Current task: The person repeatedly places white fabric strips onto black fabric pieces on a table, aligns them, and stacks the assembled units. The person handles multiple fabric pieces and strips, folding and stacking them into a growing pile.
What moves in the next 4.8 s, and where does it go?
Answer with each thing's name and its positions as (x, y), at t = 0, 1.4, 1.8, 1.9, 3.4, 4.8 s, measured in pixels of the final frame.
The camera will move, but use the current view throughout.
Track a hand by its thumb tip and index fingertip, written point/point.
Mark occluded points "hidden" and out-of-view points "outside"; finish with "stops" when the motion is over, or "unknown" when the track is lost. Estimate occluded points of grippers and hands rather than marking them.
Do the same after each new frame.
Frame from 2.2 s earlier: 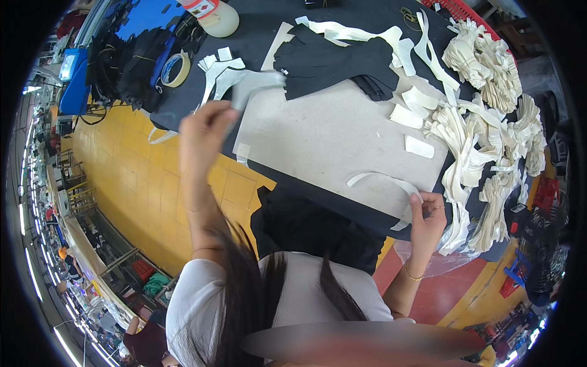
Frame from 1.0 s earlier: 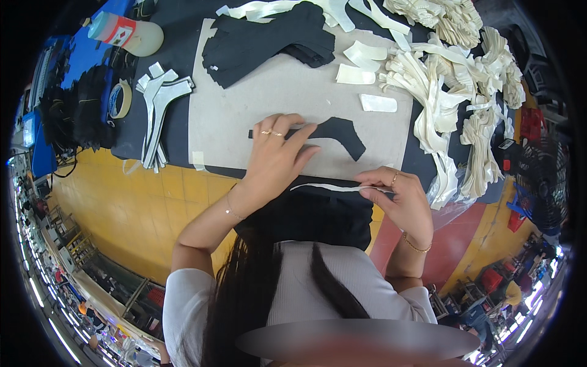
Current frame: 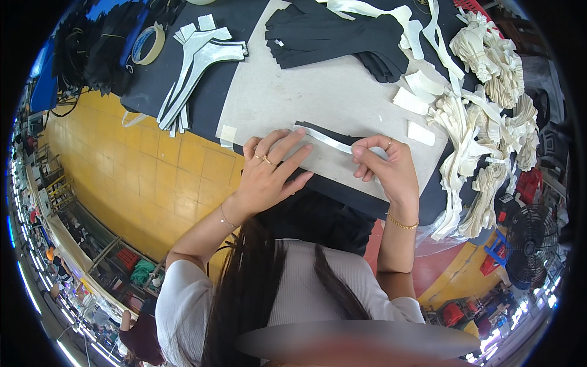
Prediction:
white Y-shaped fabric strip: (344, 148) (357, 141) (363, 140) (370, 138) (363, 133) (202, 58)
black Y-shaped fabric piece: (343, 138) (355, 135) (359, 133) (364, 130) (346, 118) hidden
white Y-shaped fabric strip: hidden hidden hidden hidden (446, 196) (485, 226)
left hand: (304, 173)/(309, 147) (312, 172)/(318, 139) (334, 171)/(349, 140) (355, 179)/(372, 149) (330, 140)/(329, 119) (352, 51)/(346, 31)
right hand: (355, 148)/(353, 149) (378, 145)/(382, 146) (377, 144)/(384, 142) (379, 146)/(387, 141) (453, 196)/(459, 193) (487, 228)/(485, 223)

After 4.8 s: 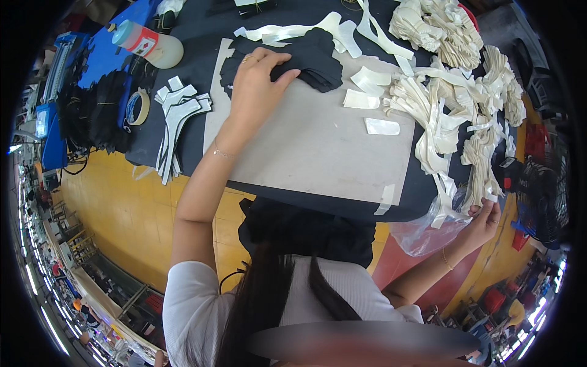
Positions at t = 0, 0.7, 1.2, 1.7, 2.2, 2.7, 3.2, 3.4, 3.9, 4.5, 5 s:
white Y-shaped fabric strip: (489, 198) (307, 161) (270, 153) (271, 154) (272, 154) (290, 159) (329, 158) (332, 157) (343, 154) (346, 156) (350, 156)
black Y-shaped fabric piece: (298, 55) (299, 153) (299, 153) (295, 151) (295, 151) (313, 157) (336, 157) (334, 156) (336, 152) (332, 152) (328, 149)
left hand: (296, 73)/(286, 58) (301, 196)/(297, 167) (288, 195)/(285, 183) (285, 193)/(282, 184) (289, 193)/(284, 184) (287, 186)/(282, 166) (292, 187)/(292, 158) (289, 187)/(294, 160) (333, 191)/(340, 163) (342, 197)/(353, 170) (334, 209)/(366, 185)
right hand: (491, 200)/(489, 196) (315, 164)/(319, 171) (285, 156)/(297, 169) (284, 156)/(299, 169) (285, 156)/(297, 167) (312, 161)/(320, 169) (353, 164)/(360, 158) (351, 163)/(359, 155) (352, 166)/(362, 154) (362, 175)/(372, 162) (353, 160)/(378, 142)

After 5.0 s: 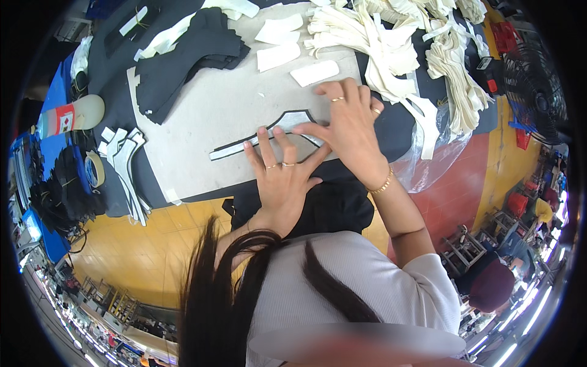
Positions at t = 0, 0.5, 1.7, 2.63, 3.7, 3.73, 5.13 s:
white Y-shaped fabric strip: (288, 122) (292, 126) (123, 157) stops
white Y-shaped fabric strip: hidden (414, 104) (385, 131) (337, 132) (310, 179) (310, 179) (286, 207)
black Y-shaped fabric piece: hidden hidden (196, 43) (298, 115) (283, 121) stops
left hand: (311, 177)/(330, 141) (273, 148)/(260, 122) (195, 65)/(181, 53) (297, 152)/(288, 117) (301, 176)/(301, 167) (301, 176)/(301, 165) (207, 296)/(197, 292)
right hand: (301, 121)/(322, 91) (413, 105)/(421, 102) (405, 136)/(399, 123) (346, 143)/(343, 133) (322, 175)/(316, 163) (321, 174)/(316, 163) (422, 155)/(421, 156)

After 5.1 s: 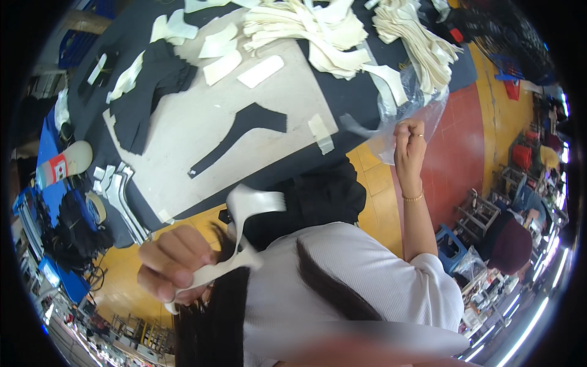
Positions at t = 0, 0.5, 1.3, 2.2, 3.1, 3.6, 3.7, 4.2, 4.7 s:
white Y-shaped fabric strip: (244, 204) (258, 183) (232, 191) (242, 157) (242, 163) (256, 153) (250, 150) (240, 146) (229, 167)
cream Y-shaped fabric strip: (234, 262) hidden hidden hidden (320, 102) (331, 100) stops
left hand: (184, 295)/(175, 291) (268, 239)/(262, 240) (220, 201)/(215, 193) (254, 179)/(242, 152) (246, 175)/(234, 145) (266, 171)/(244, 141) (273, 174)/(254, 146) (269, 172)/(251, 148) (210, 186)/(199, 178)
right hand: (400, 124)/(400, 126) (407, 133)/(412, 128) (235, 186)/(241, 185) (199, 123)/(202, 127) (323, 99)/(322, 95) (260, 144)/(250, 117) (234, 142)/(222, 122) (231, 151)/(215, 129) (227, 166)/(233, 168)

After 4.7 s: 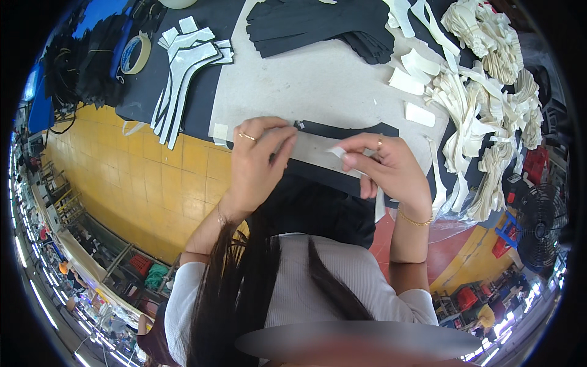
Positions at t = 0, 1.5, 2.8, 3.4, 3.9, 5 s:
white Y-shaped fabric strip: (341, 154) (328, 137) (371, 129) (374, 129) (376, 124) (193, 60)
black Y-shaped fabric piece: (353, 132) (331, 130) (371, 123) (373, 123) (382, 115) hidden
cream Y-shaped fabric strip: (437, 182) (437, 182) (437, 182) (437, 182) (437, 182) (409, 147)
left hand: (292, 146)/(293, 131) (305, 166)/(304, 144) (361, 177)/(375, 143) (371, 172)/(385, 139) (368, 150)/(371, 111) (323, 43)/(313, 18)
right hand: (344, 153)/(340, 157) (342, 139)/(350, 145) (385, 138)/(395, 123) (396, 155)/(403, 148) (407, 172)/(416, 167) (408, 151)/(411, 148)

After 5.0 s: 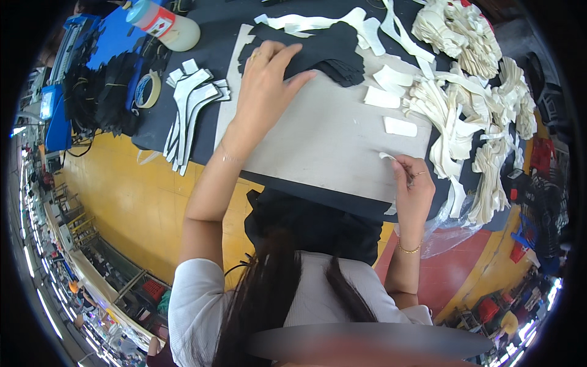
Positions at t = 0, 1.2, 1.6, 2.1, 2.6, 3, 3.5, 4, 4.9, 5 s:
cream Y-shaped fabric strip: (391, 158) (295, 149) (303, 149) (301, 149) (302, 149) (299, 148) (314, 152) (357, 165) (363, 153) (363, 153)
black Y-shaped fabric piece: (312, 51) (298, 137) (304, 135) (310, 150) (306, 139) (305, 139) (319, 147) (359, 161) (357, 146) (357, 145)
left hand: (303, 74)/(292, 53) (304, 189)/(301, 161) (296, 170)/(299, 141) (299, 179)/(302, 151) (299, 179)/(302, 151) (299, 180)/(300, 153) (295, 176)/(300, 160) (303, 178)/(311, 149) (344, 189)/(358, 163) (344, 189)/(357, 163)
right hand: (395, 163)/(399, 160) (302, 143)/(309, 153) (313, 143)/(318, 155) (310, 140)/(317, 151) (311, 142)/(317, 153) (307, 142)/(315, 151) (326, 160)/(331, 161) (375, 178)/(383, 167) (371, 168)/(381, 145) (374, 174)/(384, 152)

